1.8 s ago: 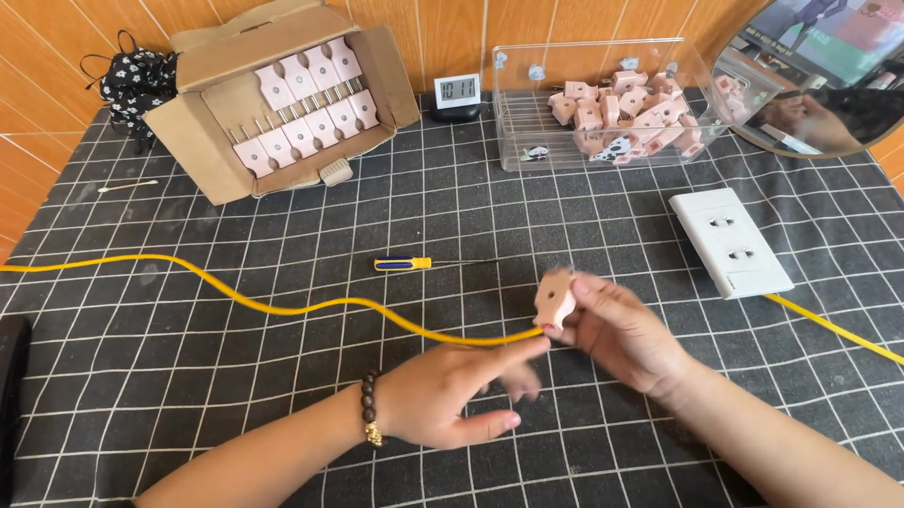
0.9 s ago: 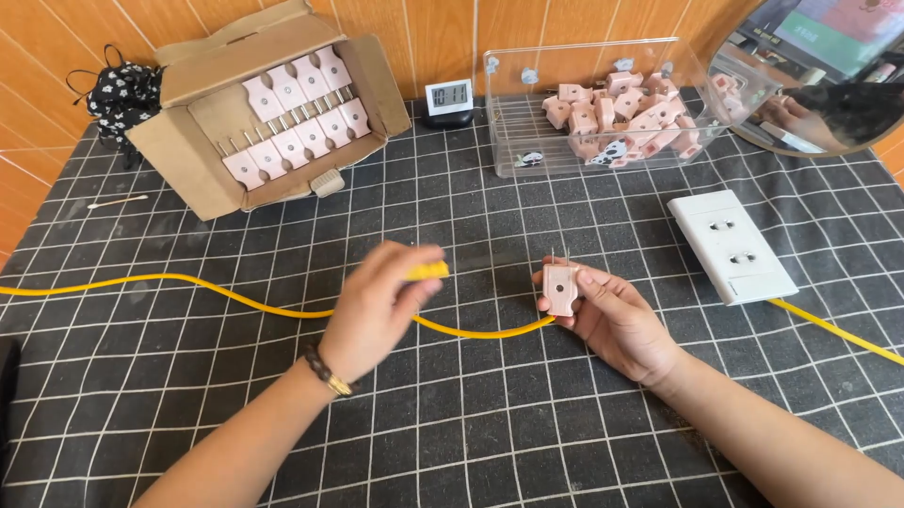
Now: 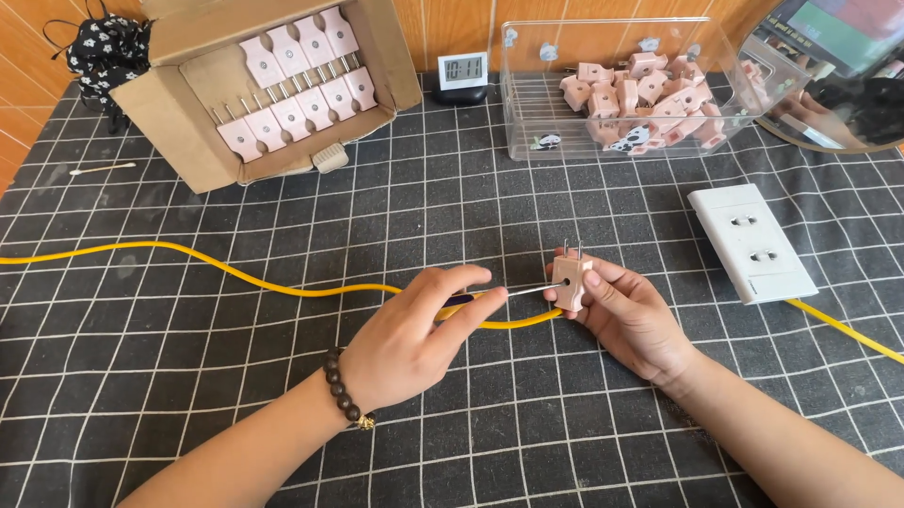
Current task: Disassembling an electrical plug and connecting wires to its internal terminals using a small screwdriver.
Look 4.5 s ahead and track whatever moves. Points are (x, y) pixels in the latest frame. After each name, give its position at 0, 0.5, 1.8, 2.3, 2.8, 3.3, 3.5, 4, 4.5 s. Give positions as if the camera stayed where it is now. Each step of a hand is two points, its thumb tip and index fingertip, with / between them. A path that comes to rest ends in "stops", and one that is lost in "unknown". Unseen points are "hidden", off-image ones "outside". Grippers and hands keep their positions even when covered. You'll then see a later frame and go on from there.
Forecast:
yellow cable: (288, 291) (285, 284) (277, 281) (275, 280) (272, 279) stops
metal plug prong: (568, 250) (575, 245) (569, 253) (579, 250) (577, 256) (576, 256) (579, 254) (578, 256) (601, 256)
metal plug prong: (579, 251) (586, 248) (579, 256) (589, 253) (586, 259) (585, 259) (588, 257) (587, 259) (607, 260)
left hand: (465, 310)/(499, 298) (477, 310)/(499, 291) (468, 294)/(478, 273) (475, 304)/(491, 277) (468, 293)/(483, 279) (476, 303)/(484, 280) (472, 297)/(488, 283) (478, 307)/(487, 281) (471, 297)/(483, 290)
right hand: (586, 274)/(560, 251) (582, 275)/(566, 246) (570, 287)/(558, 256) (572, 282)/(560, 250) (568, 287)/(560, 255) (567, 289)/(563, 257) (568, 288)/(564, 255) (568, 288)/(565, 254) (586, 265)/(575, 264)

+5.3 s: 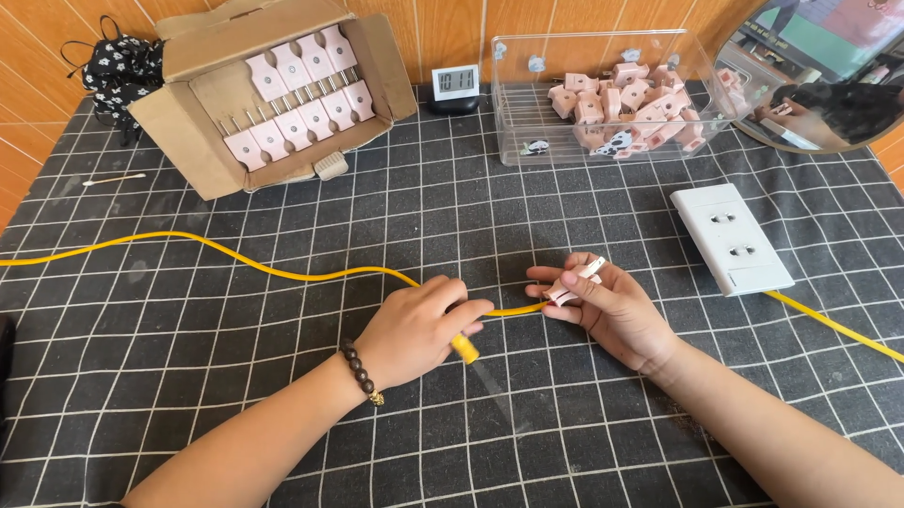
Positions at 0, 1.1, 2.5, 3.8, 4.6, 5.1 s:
yellow and blue screwdriver: (469, 354) (461, 379) (468, 286) (483, 297) (484, 293) (494, 342)
yellow cable: (282, 274) (287, 296) (292, 278) stops
pink plug cover half: (566, 282) (605, 248) (617, 240) stops
pink ribbed plug half: (573, 292) (615, 259) (664, 239) stops
metal plug prong: (595, 262) (585, 296) (570, 271) (573, 279) (574, 276) (576, 271)
metal plug prong: (600, 265) (591, 299) (566, 287) (563, 291) (563, 288) (561, 283)
left hand: (474, 325)/(483, 310) (487, 332)/(488, 328) (470, 300)/(466, 273) (475, 302)/(490, 285) (476, 302)/(486, 279) (487, 341)/(489, 324)
right hand: (565, 272)/(555, 264) (587, 255)/(590, 226) (581, 264)/(576, 253) (569, 281)/(566, 265) (569, 283)/(566, 266) (574, 272)/(566, 257)

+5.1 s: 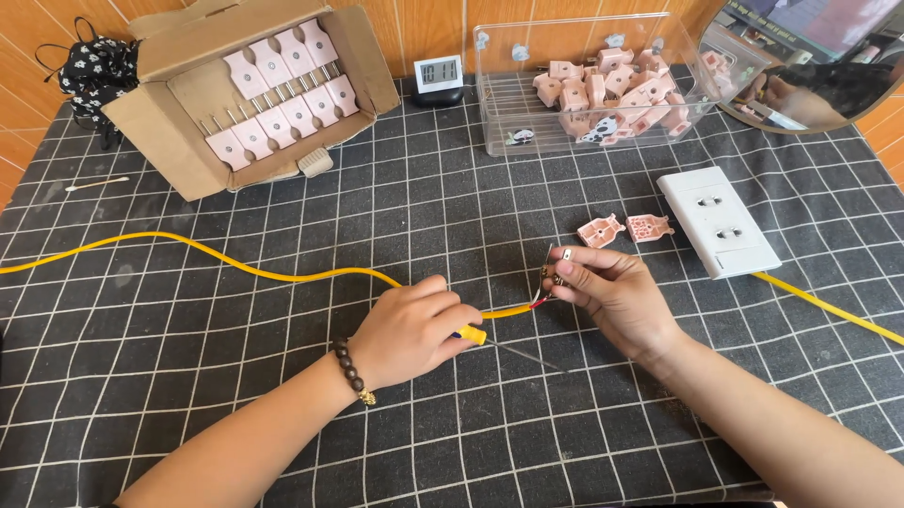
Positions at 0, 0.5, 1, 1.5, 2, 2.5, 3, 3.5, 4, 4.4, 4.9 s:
yellow and blue screwdriver: (480, 337) (482, 336) (476, 333) (475, 329) (471, 320) (456, 280) (466, 282) (467, 284) (464, 290) (468, 288) (458, 282)
metal plug prong: (561, 262) (552, 262) (556, 236) stops
left hand: (473, 336)/(474, 319) (465, 332)/(468, 320) (461, 330)/(467, 313) (466, 321)/(467, 312) (471, 321)/(475, 292) (447, 287)/(459, 270) (449, 294)/(476, 285) (453, 287)/(468, 271) (451, 282)/(463, 271) (458, 292)/(468, 272) (459, 289)/(461, 266)
right hand: (559, 264)/(551, 249) (560, 259)/(555, 247) (569, 256)/(566, 227) (550, 265)/(534, 261) (554, 268)/(541, 256) (560, 265)/(544, 256) (560, 263)/(551, 256) stops

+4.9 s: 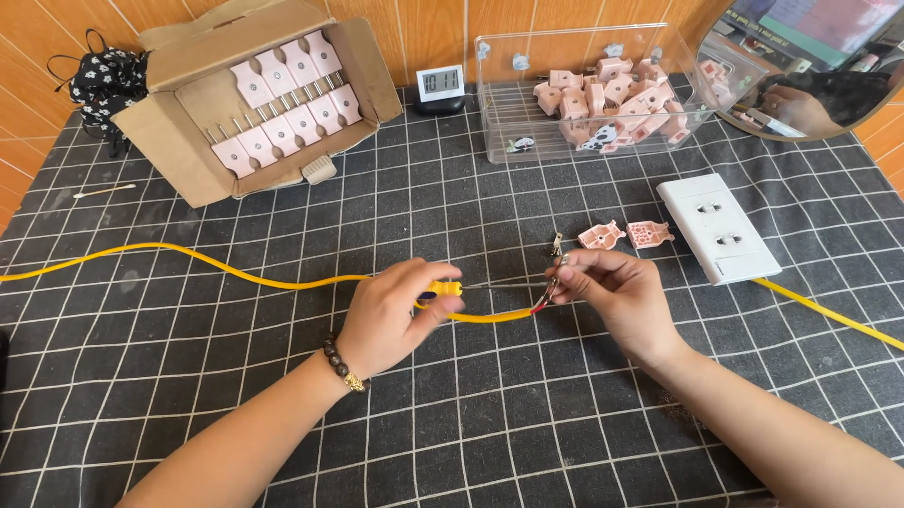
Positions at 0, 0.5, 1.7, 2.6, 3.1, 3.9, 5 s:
yellow and blue screwdriver: (458, 288) (470, 323) (473, 412) (470, 354) (458, 310) (483, 358) (476, 352)
yellow cable: (277, 285) (273, 284) (261, 236) stops
pink plug cover half: (600, 236) (600, 236) (593, 241) (577, 243) stops
pink ribbed plug half: (648, 233) (648, 233) (648, 233) (606, 269) (536, 332) (519, 354) (513, 349)
metal plug prong: (557, 275) (559, 269) hidden (474, 330) (480, 324) (505, 358) (503, 349)
left hand: (459, 295)/(461, 273) (456, 320)/(461, 304) (490, 404)/(478, 385) (463, 339)/(462, 332) (476, 321)/(481, 318) (480, 348)/(496, 350) (483, 344)/(491, 343)
right hand: (561, 269)/(556, 264) (567, 260)/(558, 257) (585, 275)/(575, 246) (599, 282)/(599, 261) (520, 348)/(515, 358) (491, 379)/(510, 390) (491, 364)/(513, 385)

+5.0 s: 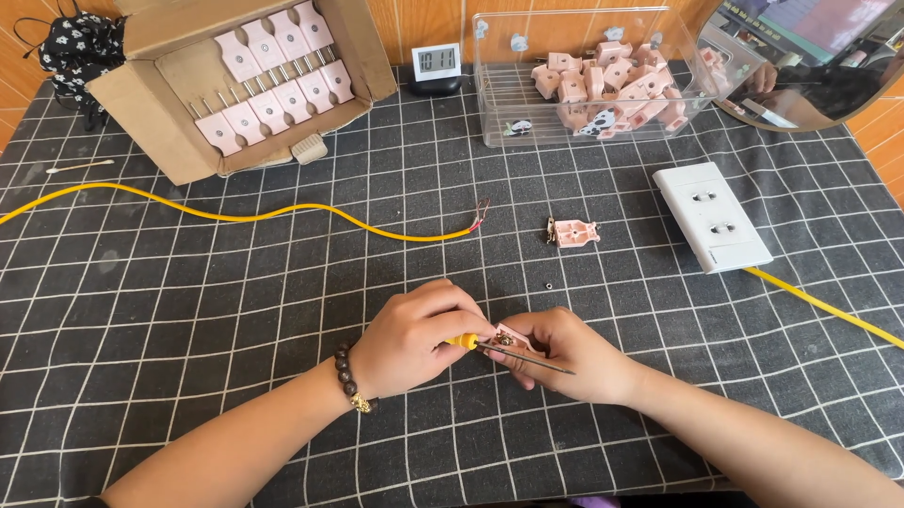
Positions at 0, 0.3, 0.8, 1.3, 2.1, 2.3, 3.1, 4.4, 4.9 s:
yellow and blue screwdriver: (472, 341) (449, 287) (474, 284) (471, 291) (470, 296) (478, 296) (472, 295) (469, 291) (478, 297)
pink ribbed plug half: (511, 339) (538, 295) (571, 259) (566, 265) (558, 277) stops
metal plug prong: (500, 339) (521, 290) (559, 254) (549, 256) stops
left hand: (479, 333)/(487, 333) (466, 295)/(471, 257) (461, 295)/(470, 271) (461, 298)/(478, 285) (461, 296)/(463, 289) (469, 307)/(478, 299) (464, 301)/(467, 291) (455, 289)/(465, 289) (466, 306)/(487, 298)
right hand: (487, 353)/(509, 374) (516, 304)/(523, 323) (546, 257)/(549, 282) (541, 267)/(552, 292) (547, 283)/(545, 263) (546, 283)/(545, 264) (552, 275)/(554, 279) (554, 277)/(556, 277) (551, 279)/(553, 272)

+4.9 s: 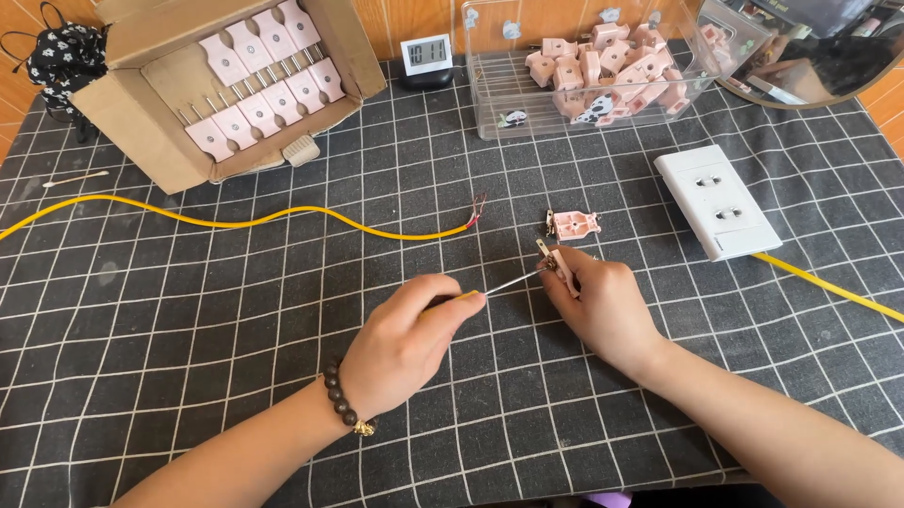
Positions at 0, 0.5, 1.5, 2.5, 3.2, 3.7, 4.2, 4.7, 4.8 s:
yellow and blue screwdriver: (473, 296) (474, 303) (475, 299) (464, 292) (467, 300) (467, 299) (466, 277) (451, 267) (452, 267)
pink ribbed plug half: (562, 270) (563, 271) (559, 271) (562, 267) (561, 269) (561, 269) (579, 247) (568, 234) (568, 236)
metal plug prong: (547, 255) (546, 257) (544, 258) (544, 253) (543, 255) (545, 255) (555, 247) (555, 225) (554, 228)
left hand: (462, 307)/(482, 298) (464, 319)/(476, 298) (466, 316)/(487, 304) (459, 303)/(472, 280) (455, 290)/(470, 292) (456, 293)/(470, 293) (451, 290)/(473, 272) (445, 277)/(459, 255) (445, 278)/(460, 257)
right hand: (551, 274)/(553, 266) (550, 276)/(553, 271) (549, 278)/(551, 275) (547, 269)/(547, 275) (544, 270)/(538, 260) (546, 272)/(542, 258) (561, 250)/(574, 267) (557, 241)/(568, 245) (549, 242)/(556, 233)

